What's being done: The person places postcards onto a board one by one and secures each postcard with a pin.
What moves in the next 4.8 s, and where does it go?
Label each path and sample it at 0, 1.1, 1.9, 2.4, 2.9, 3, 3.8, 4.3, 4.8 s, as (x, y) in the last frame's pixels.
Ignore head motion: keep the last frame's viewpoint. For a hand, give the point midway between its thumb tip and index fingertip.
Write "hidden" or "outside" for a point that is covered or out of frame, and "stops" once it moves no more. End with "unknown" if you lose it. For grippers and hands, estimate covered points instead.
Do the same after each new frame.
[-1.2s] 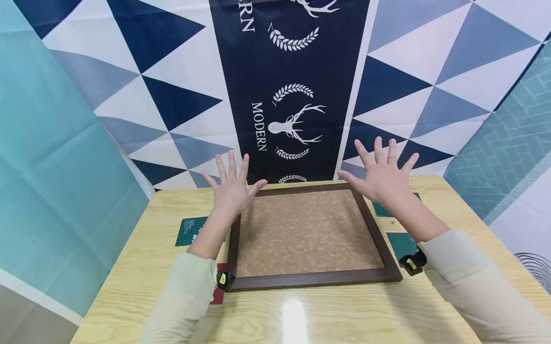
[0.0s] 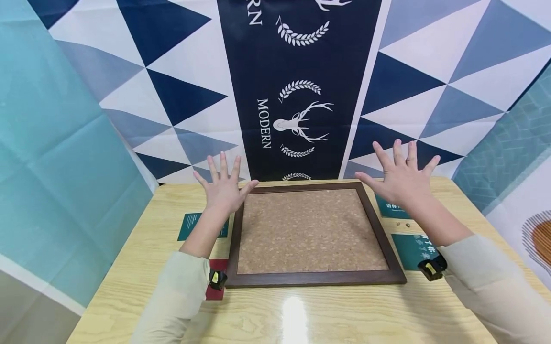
left hand: (257, 168) (245, 178) (243, 192) (246, 202) (249, 210) stops
right hand: (376, 158) (397, 167) (413, 182) (424, 189) (434, 197) (436, 200) (440, 212) (437, 216) (436, 220)

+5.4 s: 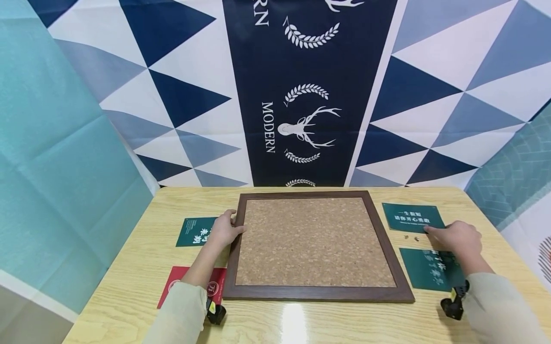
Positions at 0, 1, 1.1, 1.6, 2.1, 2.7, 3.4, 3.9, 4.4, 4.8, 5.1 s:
green postcard with two lines of white text: (414, 218) (415, 215) (415, 215) (416, 213) (417, 210) (410, 206) (401, 204) (396, 201) (391, 202) (385, 204) (379, 203)
right hand: (446, 235) (449, 222) (450, 218) unknown

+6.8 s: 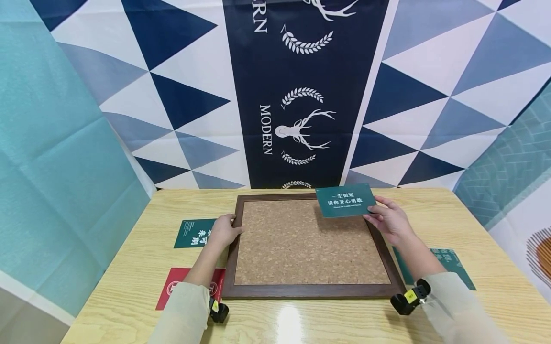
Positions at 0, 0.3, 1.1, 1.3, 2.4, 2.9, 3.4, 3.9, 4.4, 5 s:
green postcard with two lines of white text: (346, 201) (343, 201) (332, 201) (328, 201) (315, 203) (307, 205) (300, 206) (294, 207) (291, 208) (286, 210)
right hand: (379, 202) (376, 202) (365, 202) (362, 202) (347, 204) (340, 204) (332, 206) (325, 207) (322, 209) (317, 210)

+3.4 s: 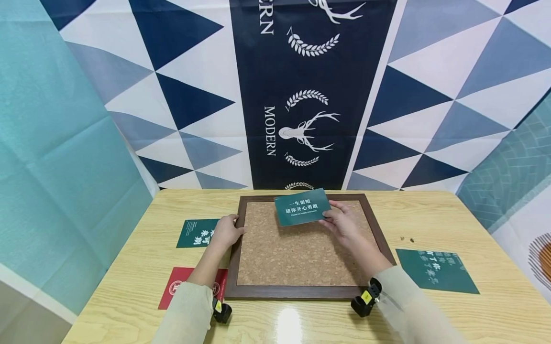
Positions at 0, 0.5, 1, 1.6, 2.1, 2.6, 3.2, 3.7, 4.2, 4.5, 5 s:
green postcard with two lines of white text: (303, 207) (297, 208) (294, 209) (289, 211) (287, 212) (285, 213) (282, 212) (280, 214) (279, 214) stops
right hand: (335, 208) (328, 209) (325, 211) (320, 212) (318, 213) (315, 216) (311, 215) stops

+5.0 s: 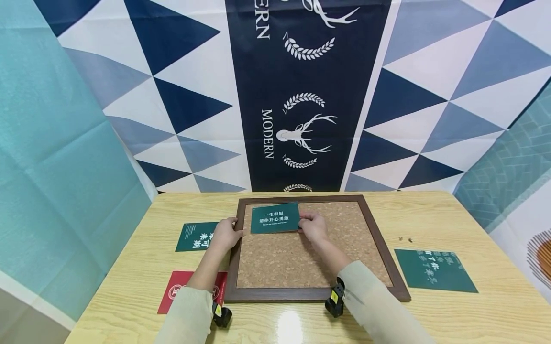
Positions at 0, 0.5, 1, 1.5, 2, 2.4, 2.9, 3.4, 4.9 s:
right hand: (309, 218) (311, 218) (311, 218) (311, 217) (311, 215) (313, 214) (320, 211) (327, 210) (356, 206)

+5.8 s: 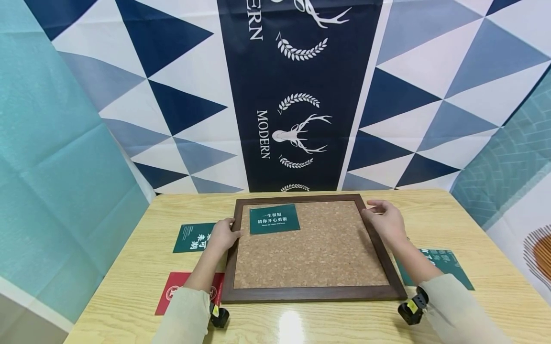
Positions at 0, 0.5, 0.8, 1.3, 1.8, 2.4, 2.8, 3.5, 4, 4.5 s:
right hand: (376, 206) (387, 208) (395, 209) (405, 213) (416, 218) (423, 225) (422, 230) (420, 237) stops

